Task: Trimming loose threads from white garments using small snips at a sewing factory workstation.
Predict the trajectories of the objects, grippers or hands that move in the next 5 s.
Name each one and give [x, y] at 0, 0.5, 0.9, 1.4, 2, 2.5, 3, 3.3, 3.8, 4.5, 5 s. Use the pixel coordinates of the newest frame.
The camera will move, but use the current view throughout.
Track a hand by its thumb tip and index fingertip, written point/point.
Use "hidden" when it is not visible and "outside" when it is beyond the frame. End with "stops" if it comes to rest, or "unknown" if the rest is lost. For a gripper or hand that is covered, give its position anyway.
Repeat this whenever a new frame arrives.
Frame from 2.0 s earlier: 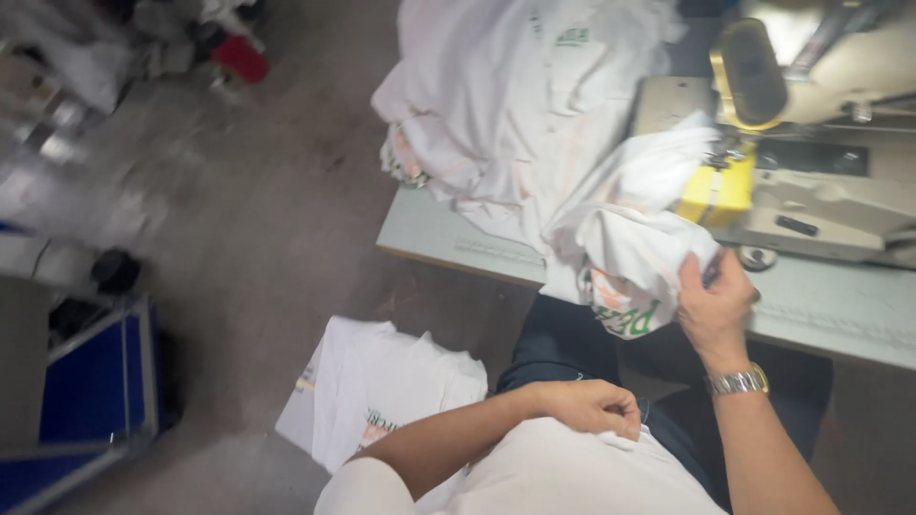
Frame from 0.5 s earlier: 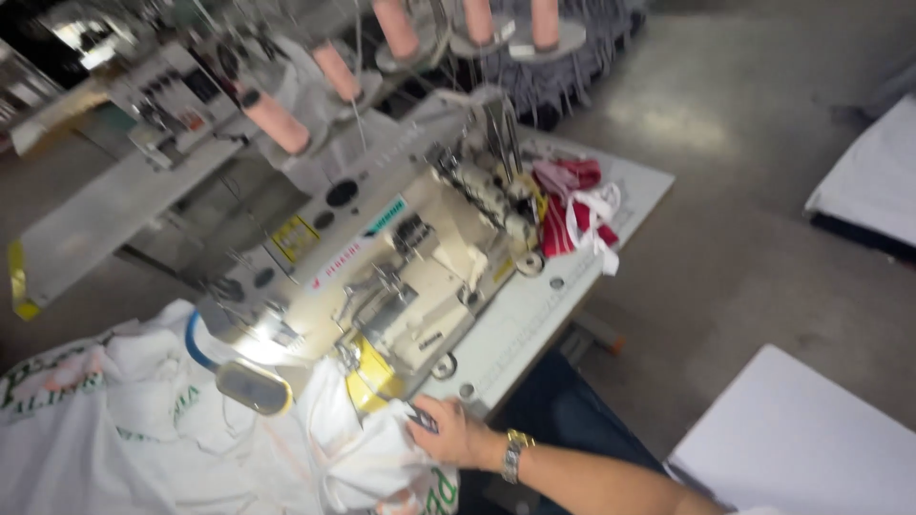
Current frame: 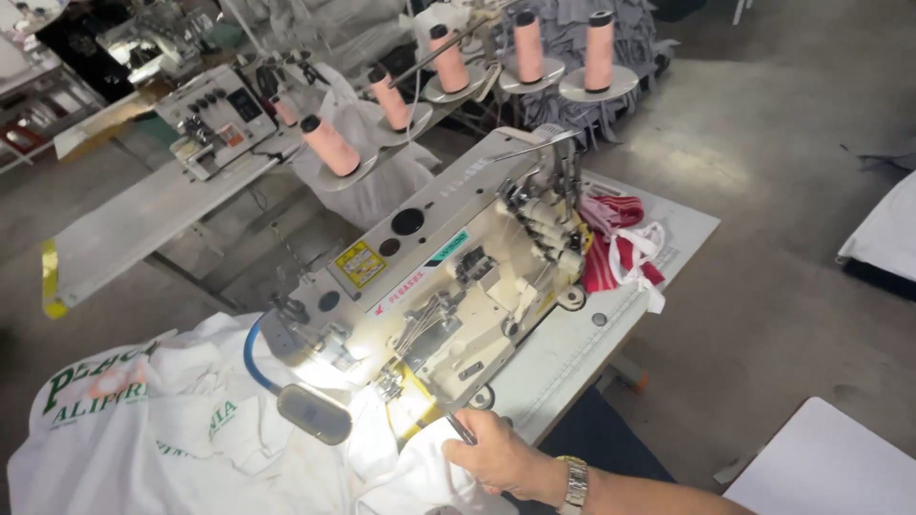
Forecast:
white T-shirt with green print: [408, 472] [405, 494] [379, 490] [375, 491] [373, 497] [372, 488] [379, 491] [381, 488] [381, 492] [381, 494] [370, 496]
small dark thread snips: [461, 428] [453, 404] [450, 475] [429, 454] [450, 438] [448, 503] [475, 444] [479, 459] [437, 493] [431, 498] [427, 502]
right hand: [447, 444]/[456, 448] [422, 423]/[407, 381] [424, 489]/[413, 480] [401, 475]/[396, 482] [414, 443]/[418, 451] [426, 486]/[424, 490] [451, 479]/[450, 483] [464, 478]/[453, 467] [425, 509]/[426, 496] outside outside/[414, 505]

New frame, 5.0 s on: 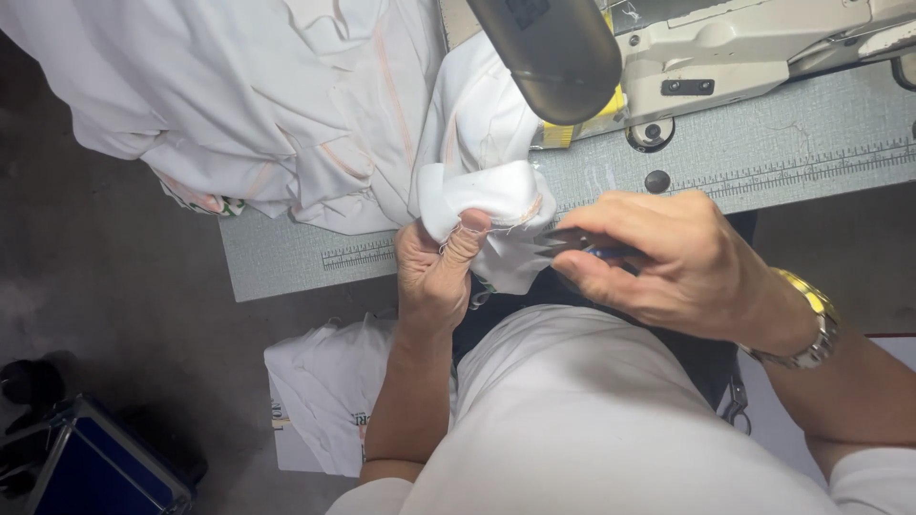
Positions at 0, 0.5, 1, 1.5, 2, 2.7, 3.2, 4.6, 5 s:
small dark thread snips: [584, 243] [569, 232] [580, 244] [631, 263] [616, 223] [564, 224] [566, 227] [678, 205] [549, 240]
left hand: [483, 218]/[491, 200] [489, 224]/[502, 204] [503, 220]/[515, 187] [459, 198]/[476, 170] [508, 222]/[506, 189] [513, 229]/[475, 181] [519, 231]/[485, 183] [466, 223]/[458, 188] [501, 235]/[489, 210]
right hand: [563, 267]/[559, 233] [546, 247]/[542, 231] [561, 258]/[573, 262] [572, 244]/[576, 243] [560, 219]/[563, 230] [542, 234]/[547, 219] [549, 235]/[561, 237] [632, 176]/[638, 186] [506, 221]/[512, 224]

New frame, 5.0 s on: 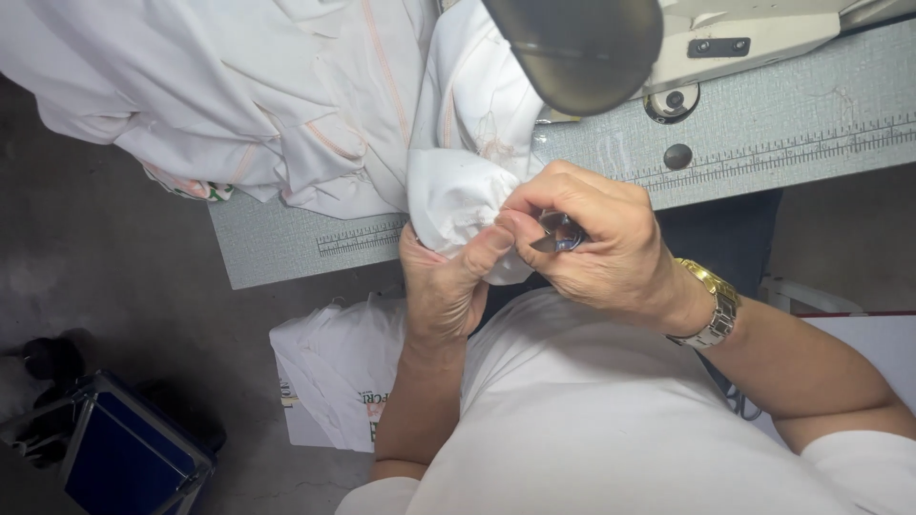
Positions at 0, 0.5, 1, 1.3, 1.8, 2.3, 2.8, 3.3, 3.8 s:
small dark thread snips: [558, 235] [636, 246] [568, 224] [571, 214] [577, 204] [572, 213] [577, 221] [577, 221] [588, 222]
left hand: [505, 227]/[491, 199] [442, 198]/[415, 162] [504, 203]/[472, 170] [513, 204]/[486, 174] [521, 201]/[503, 182] [517, 200]/[493, 177] [514, 202]/[498, 176] [521, 205]/[504, 176] [547, 231]/[535, 224]
right hand: [510, 214]/[517, 217] [645, 259]/[638, 240] [541, 232]/[535, 204] [545, 219]/[542, 192] [550, 208]/[550, 199] [547, 215]/[541, 191] [550, 225]/[547, 203] [553, 217]/[549, 205] [563, 219]/[574, 240]

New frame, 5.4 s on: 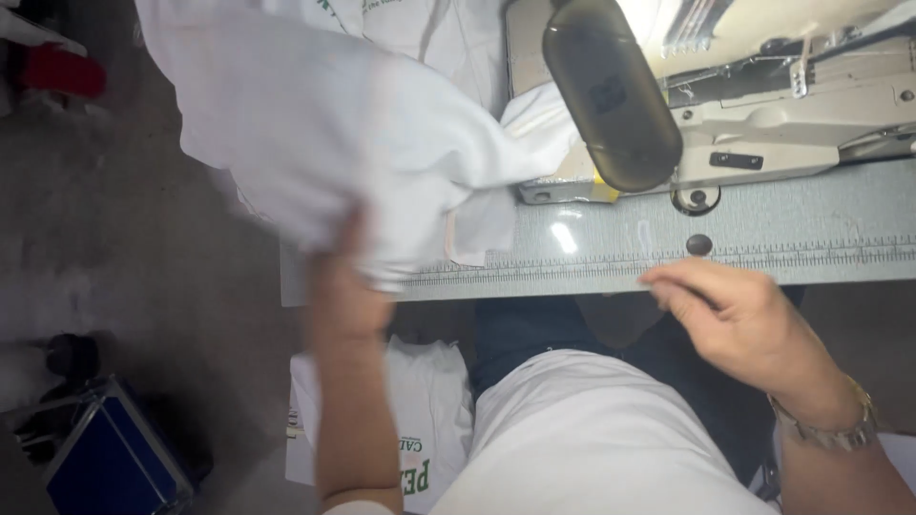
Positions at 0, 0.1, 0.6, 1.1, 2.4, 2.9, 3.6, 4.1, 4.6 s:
white T-shirt with green print: [394, 164] [452, 183] [531, 222] stops
small dark thread snips: hidden [709, 294] [635, 292] [795, 251] [625, 283] [668, 292] [624, 292] [630, 291] [656, 303]
left hand: [368, 248]/[341, 200] [476, 220]/[462, 191] [571, 256]/[577, 254] [555, 245]/[562, 218] [572, 255]/[558, 243] [573, 260]/[559, 241] [564, 254]/[550, 259] [577, 268]/[569, 243] [567, 266]/[557, 246]
right hand: [664, 297]/[638, 290] [655, 277]/[648, 270] [605, 257]/[613, 237] [728, 223]/[734, 214] [605, 273]/[600, 262] [634, 266]/[631, 265] [598, 288]/[594, 266] [602, 284]/[605, 283] [606, 278]/[613, 258]

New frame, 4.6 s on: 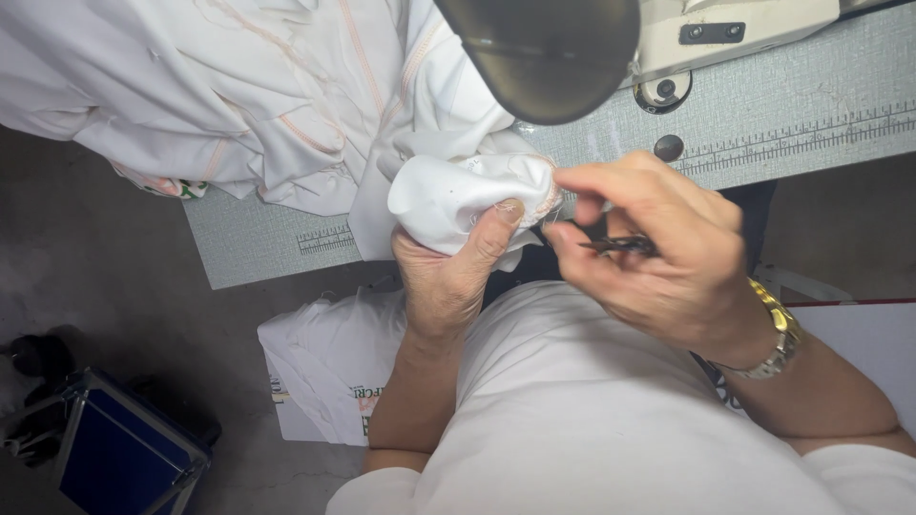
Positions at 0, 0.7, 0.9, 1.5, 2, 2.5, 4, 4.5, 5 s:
white T-shirt with green print: [455, 154] [449, 152] [449, 150] [453, 153] [447, 153] [435, 153] [439, 145] [448, 146] [451, 148]
small dark thread snips: [618, 245] [577, 242] [578, 234] [583, 229] [742, 215] [580, 186] [573, 221] [589, 226] [586, 222]
left hand: [511, 206]/[497, 182] [496, 198]/[483, 174] [496, 203]/[481, 175] [510, 212]/[487, 172] [485, 209]/[452, 158] [481, 215]/[470, 176] [504, 199]/[503, 165] [526, 200]/[519, 170] [525, 204]/[510, 177]
right hand: [556, 219]/[562, 194] [548, 245]/[542, 223] [548, 235]/[538, 211] [553, 225]/[544, 206] [670, 206]/[692, 254] [505, 188]/[508, 184] [545, 215]/[534, 189] [558, 224]/[551, 203] [558, 223]/[547, 198]

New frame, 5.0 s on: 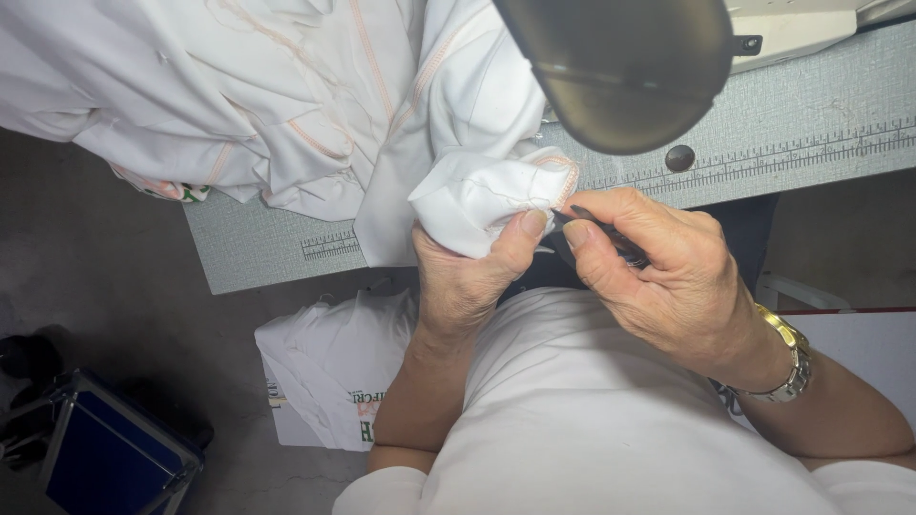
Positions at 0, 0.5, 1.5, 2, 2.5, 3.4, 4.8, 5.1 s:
white T-shirt with green print: [465, 154] [471, 156] [463, 164] [464, 176] stops
small dark thread snips: [604, 233] [606, 238] [717, 244] [622, 215] [798, 164] [584, 254] stops
left hand: [540, 213]/[524, 185] [547, 221]/[539, 181] [516, 246]/[440, 188] [527, 244]/[518, 207] [504, 236]/[496, 198] [527, 243]/[499, 198] [509, 233]/[498, 220] [528, 237]/[509, 216]
right hand: [576, 234]/[564, 208] [571, 235]/[567, 227] [636, 224]/[642, 239] [561, 226]/[563, 239] [719, 170]/[710, 176] [556, 255]/[552, 248] [557, 266]/[544, 239] [558, 259]/[548, 237]

